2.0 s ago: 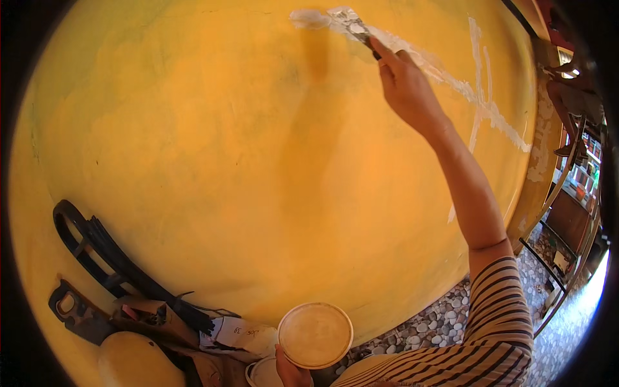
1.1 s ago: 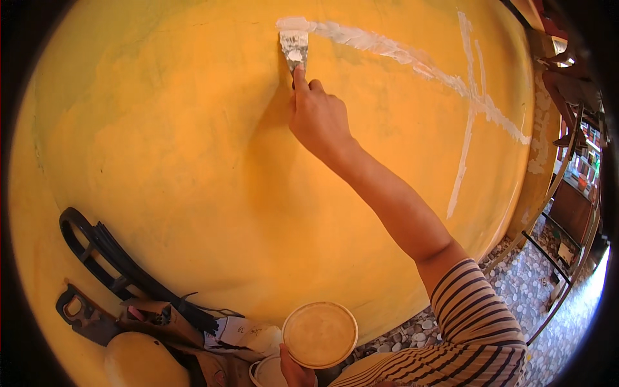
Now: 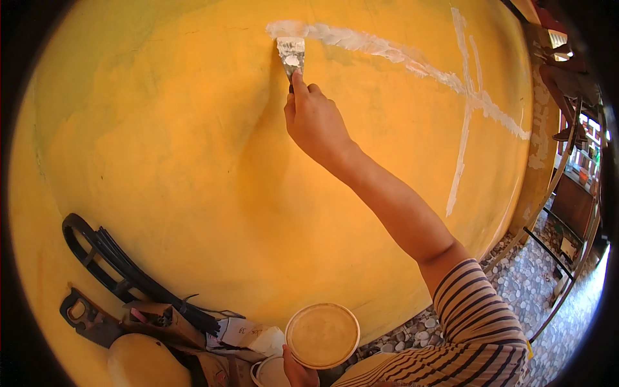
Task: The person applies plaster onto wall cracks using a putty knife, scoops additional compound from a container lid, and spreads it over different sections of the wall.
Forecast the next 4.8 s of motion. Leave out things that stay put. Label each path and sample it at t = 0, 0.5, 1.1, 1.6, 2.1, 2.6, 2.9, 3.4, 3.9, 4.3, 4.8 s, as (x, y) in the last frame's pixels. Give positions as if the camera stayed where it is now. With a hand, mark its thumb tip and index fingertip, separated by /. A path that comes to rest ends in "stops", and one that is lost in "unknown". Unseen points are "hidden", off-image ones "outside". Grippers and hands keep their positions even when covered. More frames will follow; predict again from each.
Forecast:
putty knife with black handle: (293, 68) (300, 60) (288, 61) (263, 57) (271, 60) (269, 66) (275, 49) (280, 66) (311, 18) (321, 25) (318, 35)
round plastic lid with plaster: (322, 336) (322, 336) (322, 338) (322, 339) (321, 338) (322, 337) (325, 336) (323, 337) (314, 340) (325, 324) (340, 315)
left hand: (285, 347)/(299, 340) (287, 348)/(302, 338) (297, 352)/(299, 342) (288, 350)/(299, 341) (289, 349)/(303, 337) (285, 347)/(299, 337) (287, 348)/(300, 337) (285, 348)/(300, 337) (283, 352)/(294, 341) (293, 343)/(299, 332) (305, 332)/(315, 320)
right hand: (292, 104)/(303, 78) (303, 89)/(305, 69) (288, 61)/(285, 75) (263, 57)/(260, 79) (271, 61)/(271, 90) (269, 67)/(272, 96) (276, 47)/(277, 76) (279, 64)/(278, 92) (325, 13)/(320, 13) (338, 23)/(331, 25) (338, 32)/(328, 32)

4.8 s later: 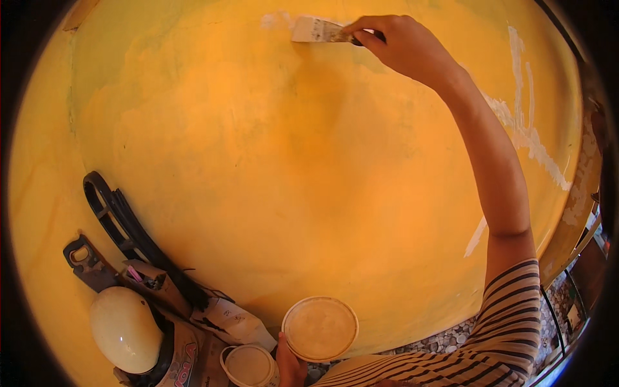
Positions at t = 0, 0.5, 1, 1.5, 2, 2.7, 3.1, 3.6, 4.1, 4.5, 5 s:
putty knife with black handle: (344, 35) (388, 113) (334, 319) (324, 337) (307, 337) (326, 317) (331, 305) (313, 307) (311, 212) (286, 98) (272, 60)
round plastic lid with plaster: (320, 329) (303, 324) (285, 332) (284, 334) (294, 336) (309, 327) (305, 322) (287, 324) (281, 337) (280, 341) (272, 345)
left hand: (280, 335)/(295, 326) (263, 335)/(278, 323) (251, 348)/(263, 336) (253, 353)/(266, 342) (264, 354)/(276, 343) (280, 345)/(289, 333) (275, 342)/(283, 330) (254, 340)/(267, 329) (244, 348)/(258, 337) (240, 348)/(258, 339) (238, 353)/(249, 344)
right hand: (366, 33)/(357, 33) (410, 130)/(394, 112) (352, 323)/(340, 310) (340, 340)/(330, 331) (324, 339)/(315, 329) (340, 316)/(330, 309) (346, 302)/(336, 297) (326, 299)/(323, 312) (332, 230)/(314, 223) (280, 119)/(292, 108) (261, 73)/(278, 68)

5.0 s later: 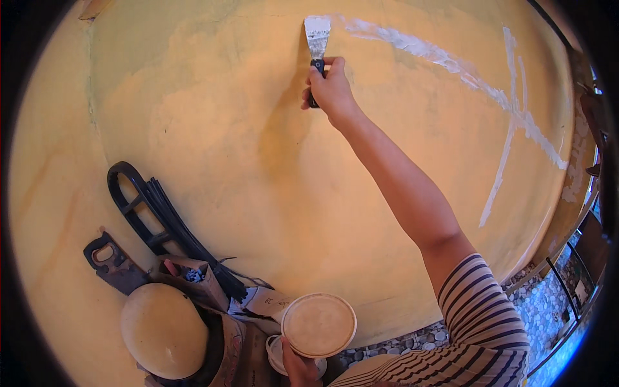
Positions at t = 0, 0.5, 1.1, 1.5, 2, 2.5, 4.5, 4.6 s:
putty knife with black handle: (317, 57) (314, 62) (313, 66) (305, 62) (304, 46) (297, 60) (328, 20) (334, 19)
right hand: (310, 68)/(321, 65) (304, 75)/(316, 72) (304, 78)/(317, 76) (298, 74)/(310, 73) (296, 58)/(309, 56) (292, 69)/(304, 66) (341, 30)/(347, 28) (344, 26)/(347, 21)

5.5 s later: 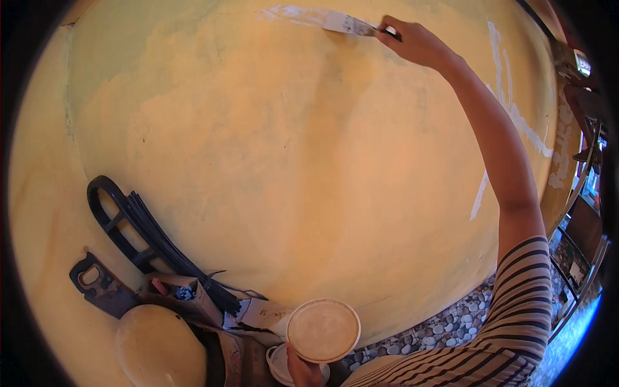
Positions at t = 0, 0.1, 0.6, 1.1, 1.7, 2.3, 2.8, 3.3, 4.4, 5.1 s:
putty knife with black handle: (369, 30) (380, 36) (394, 57) (347, 284) (344, 325) (325, 322) (325, 305) (286, 93) (252, 44) (245, 49)
round plastic lid with plaster: (323, 331) (319, 333) (319, 334) (308, 321) (310, 320) (314, 320) (309, 326) (308, 324) (314, 332) (315, 330)
left hand: (287, 343)/(298, 333) (285, 344)/(296, 335) (283, 347)/(296, 334) (272, 338)/(284, 325) (278, 337)/(292, 326) (288, 341)/(300, 330) (281, 346)/(292, 333) (278, 346)/(289, 332) (284, 351)/(293, 337) (285, 350)/(295, 336)
right hand: (378, 35)/(384, 32) (389, 41)/(395, 38) (404, 67)/(412, 66) (366, 288)/(360, 274) (362, 327)/(352, 319) (341, 332)/(334, 320) (341, 314)/(340, 296) (296, 109)/(293, 114) (253, 49)/(251, 60) (244, 54)/(243, 67)

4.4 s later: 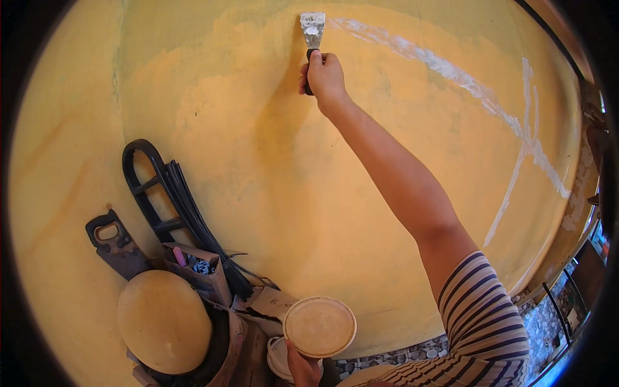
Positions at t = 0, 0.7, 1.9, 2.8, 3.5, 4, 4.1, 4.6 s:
putty knife with black handle: (313, 46) (306, 50) (294, 46) (288, 53) (340, 27) (330, 18) (321, 15) (335, 43)
round plastic lid with plaster: (319, 327) (321, 326) (325, 324) (322, 325) (333, 319) (335, 317) (336, 318) (336, 322)
left hand: (287, 341)/(297, 329) (287, 340)/(299, 329) (290, 339)/(303, 328) (291, 336)/(303, 328) (298, 332)/(311, 325) stops
right hand: (314, 51)/(310, 61) (305, 54)/(301, 65) (294, 50)/(294, 64) (294, 54)/(298, 69) (355, 30)/(361, 41) (345, 17)/(353, 15) (341, 15)/(350, 14) (337, 59)/(348, 53)

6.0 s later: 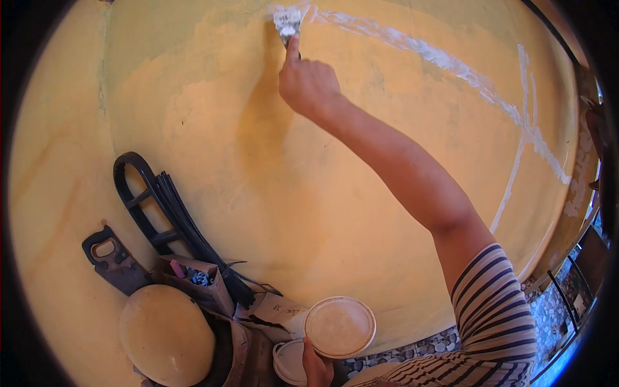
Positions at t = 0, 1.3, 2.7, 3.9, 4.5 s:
putty knife with black handle: (291, 39) (304, 47) (260, 29) (254, 32) (256, 58)
round plastic lid with plaster: (340, 327) (335, 329) (324, 331) (330, 332) (328, 335)
left hand: (306, 338)/(318, 330) (304, 340)/(315, 332) (295, 344)/(307, 335) stops
right hand: (290, 75)/(301, 44) (302, 76)/(316, 50) (258, 55)/(269, 31) (261, 56)/(267, 33) (267, 76)/(272, 49)

